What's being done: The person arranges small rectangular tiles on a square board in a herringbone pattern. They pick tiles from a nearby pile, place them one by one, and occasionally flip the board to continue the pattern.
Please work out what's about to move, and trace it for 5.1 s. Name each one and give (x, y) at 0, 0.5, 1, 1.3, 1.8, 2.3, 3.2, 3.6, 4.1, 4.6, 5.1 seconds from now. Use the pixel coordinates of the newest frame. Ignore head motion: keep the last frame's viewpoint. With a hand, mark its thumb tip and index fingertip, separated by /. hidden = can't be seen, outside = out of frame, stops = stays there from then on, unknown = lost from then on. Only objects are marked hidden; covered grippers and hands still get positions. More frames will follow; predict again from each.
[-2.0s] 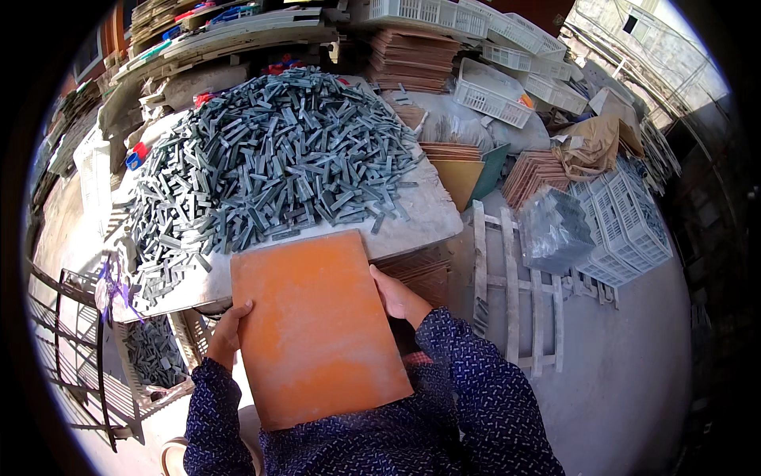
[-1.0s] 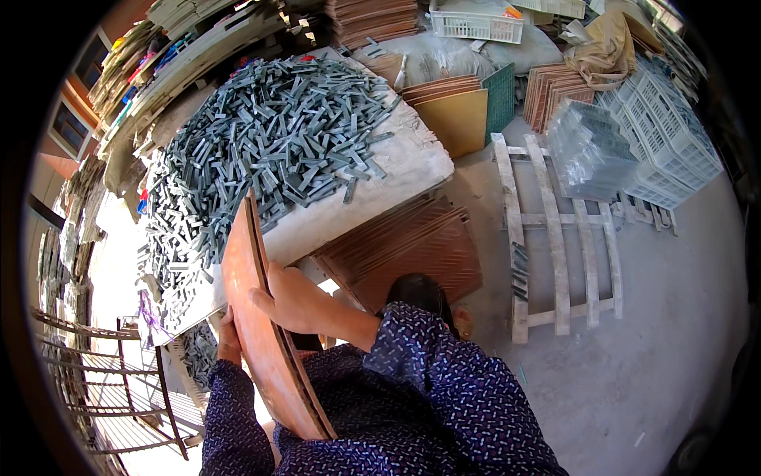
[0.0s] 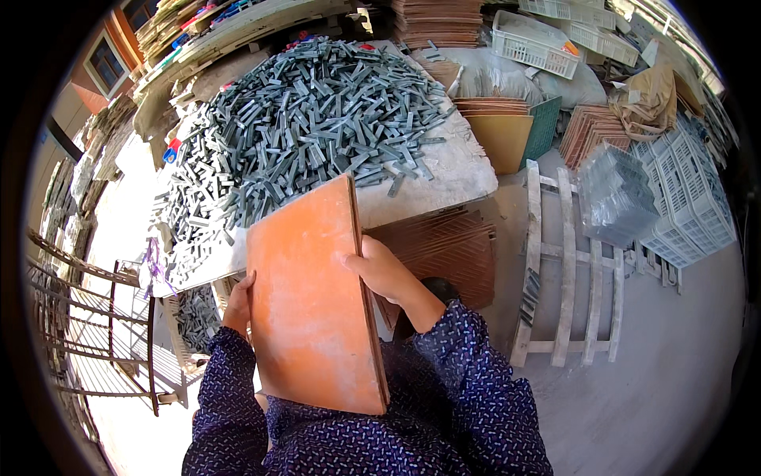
orange herringbone mould board with grey tiles: (312, 297) (330, 301) (331, 288) (271, 208) hidden hidden (317, 286) stops
empty orange herringbone mould board: (370, 303) (340, 271) (297, 221) (265, 181) (320, 289) (319, 290) (245, 219) (304, 114) (302, 126) stops
left hand: (254, 271)/(267, 266) (263, 274)/(282, 274) (272, 263)/(283, 259) (196, 265)/(204, 236) (270, 316)/(276, 299) (265, 309)/(274, 288) (140, 270)/(157, 215) (259, 195)/(264, 197) (259, 172)/(248, 165) (309, 286)/(290, 247) (311, 284)/(292, 247)
right hand: (340, 258)/(335, 248) (379, 271)/(377, 262) (386, 261)/(386, 247) (381, 212)/(378, 191) (385, 276)/(377, 259) (370, 268)/(366, 233) (415, 203)/(406, 147) (367, 156)/(386, 153) (372, 144)/(390, 131) (322, 286)/(325, 237) (321, 288)/(323, 240)

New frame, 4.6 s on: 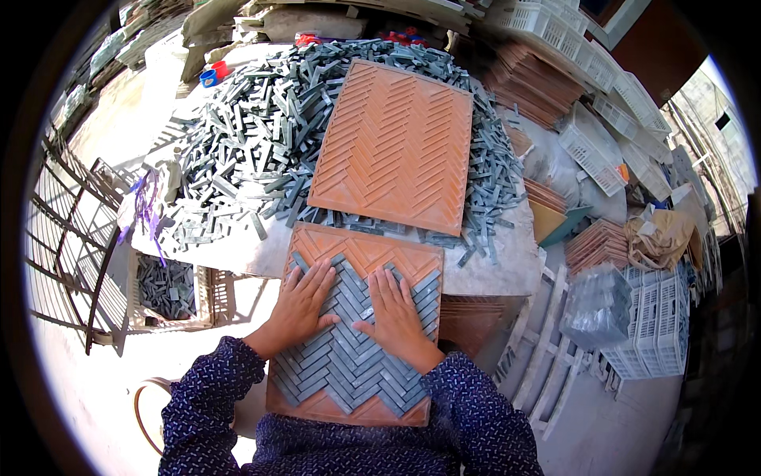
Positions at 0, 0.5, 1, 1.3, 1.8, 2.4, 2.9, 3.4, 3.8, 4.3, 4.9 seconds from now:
orange herringbone mould board with grey tiles: (358, 326) (358, 326) (358, 326) (358, 326) (358, 326) (358, 326) (358, 326) (344, 320) (349, 320) (355, 314) (354, 316)
left hand: (341, 320)/(331, 269) (343, 318)/(332, 269) (342, 334)/(333, 288) (335, 350)/(329, 307) (329, 383)/(321, 340) (324, 389)/(315, 350) (269, 378)/(252, 343) (276, 380)/(280, 358) (303, 387)/(275, 353) (295, 361)/(291, 345) (295, 363)/(288, 347)
right hand: (354, 324)/(375, 274) (352, 325)/(372, 277) (338, 351)/(356, 300) (329, 375)/(341, 323) unknown

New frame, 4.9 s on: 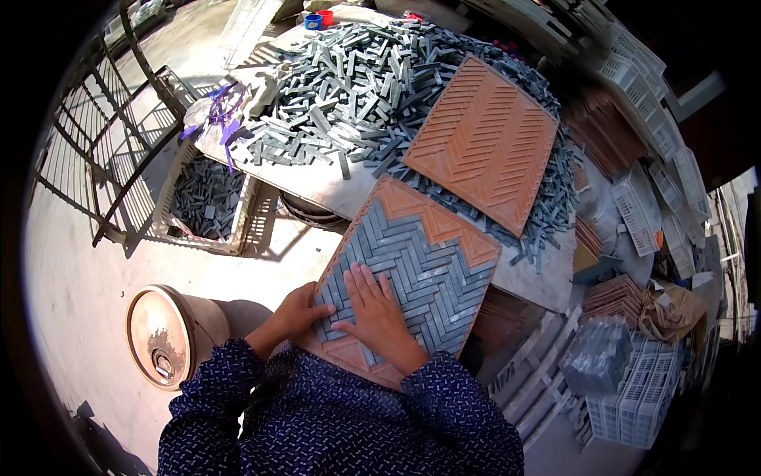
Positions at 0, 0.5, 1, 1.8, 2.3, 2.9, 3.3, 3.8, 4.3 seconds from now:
left hand: (332, 309)/(326, 292) (357, 244)/(359, 209) (376, 242)/(392, 211) (379, 274)/(386, 233) (378, 268)/(386, 230) (374, 268)/(382, 229) stops
right hand: (334, 324)/(350, 272) (349, 295)/(380, 243) (363, 283)/(395, 238) (379, 281)/(413, 237) (382, 280)/(424, 242) (408, 288)/(453, 260) (414, 293)/(456, 264) (426, 287)/(467, 260) (432, 293)/(474, 267)

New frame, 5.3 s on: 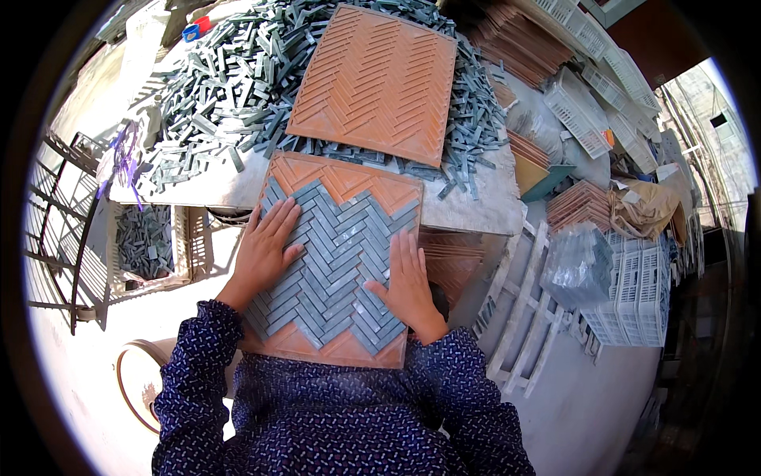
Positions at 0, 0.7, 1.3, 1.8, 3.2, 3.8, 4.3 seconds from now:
right hand: (366, 282)/(399, 235) (355, 314)/(379, 262) (370, 329)/(393, 280) (356, 365)/(375, 314) (360, 356)/(379, 311) (370, 329)/(392, 282) (412, 310)/(428, 280)

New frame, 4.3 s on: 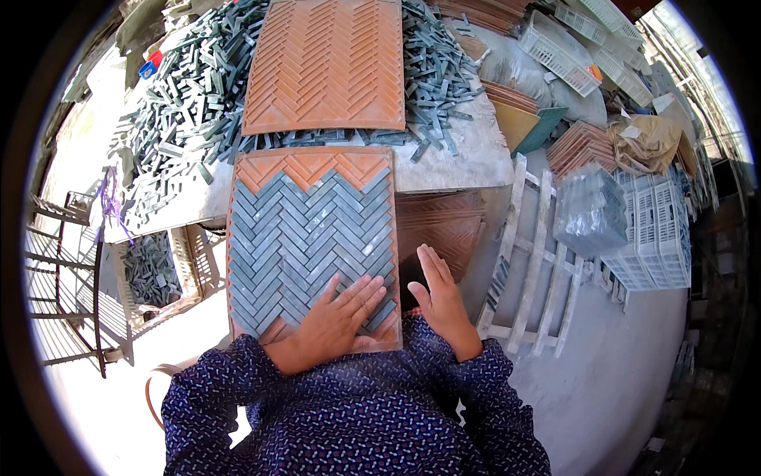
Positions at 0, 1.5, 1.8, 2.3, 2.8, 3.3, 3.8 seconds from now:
small grey rectangular tile: hidden hidden hidden hidden (321, 199) (343, 302) (291, 336)
left hand: (373, 343)/(377, 287) (327, 347)/(319, 304) (333, 357)/(333, 317) (323, 355)/(319, 312) (239, 323)/(221, 288) (232, 320)/(219, 292) (234, 324)/(225, 304)
right hand: (405, 286)/(418, 250) (323, 252)/(322, 245) (308, 186)/(307, 181) (291, 181)/(291, 167) (317, 200)/(314, 197) (334, 306)/(331, 295) (314, 336)/(300, 326)

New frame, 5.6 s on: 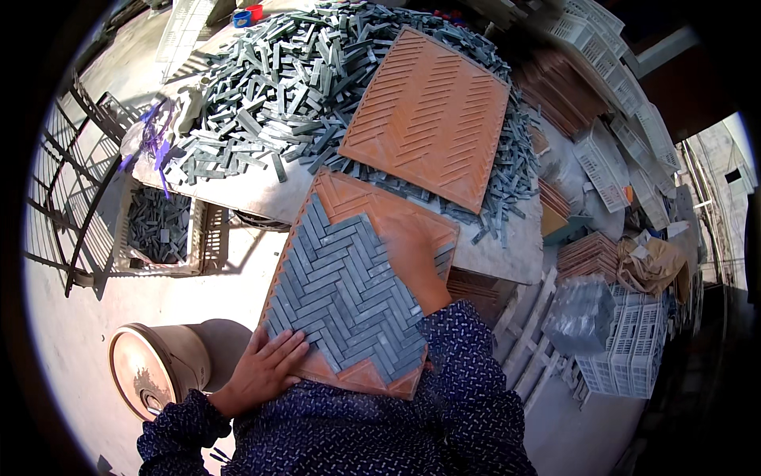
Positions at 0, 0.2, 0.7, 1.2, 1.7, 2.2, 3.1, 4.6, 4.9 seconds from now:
small grey rectangular tile: hidden hidden (407, 244) (385, 340) (374, 226) (372, 222) (396, 239) hidden hidden
right hand: (386, 234)/(382, 221) (372, 227)/(367, 213) (417, 236)/(419, 228) (392, 326)/(388, 317) (374, 210)/(372, 205) (374, 223)/(369, 214) (407, 234)/(406, 224) (366, 378)/(359, 366) (366, 376)/(365, 370)

